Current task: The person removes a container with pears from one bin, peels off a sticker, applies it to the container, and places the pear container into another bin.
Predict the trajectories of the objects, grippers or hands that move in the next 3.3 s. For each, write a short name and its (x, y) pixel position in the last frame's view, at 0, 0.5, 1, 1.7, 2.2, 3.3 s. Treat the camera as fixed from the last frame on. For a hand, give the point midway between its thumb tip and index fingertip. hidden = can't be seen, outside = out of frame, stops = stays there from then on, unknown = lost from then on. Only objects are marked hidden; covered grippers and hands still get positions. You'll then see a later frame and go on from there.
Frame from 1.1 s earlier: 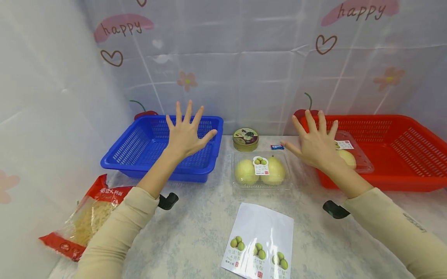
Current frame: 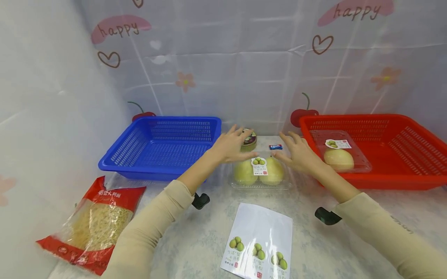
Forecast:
clear plastic box with two pears: (259, 171) (259, 171) (260, 169) (261, 169) (262, 158) hidden
left hand: (258, 142) (265, 165) (265, 164) (261, 157) (258, 149) unknown
right hand: (279, 144) (278, 160) (288, 176) (277, 177) (278, 161) unknown

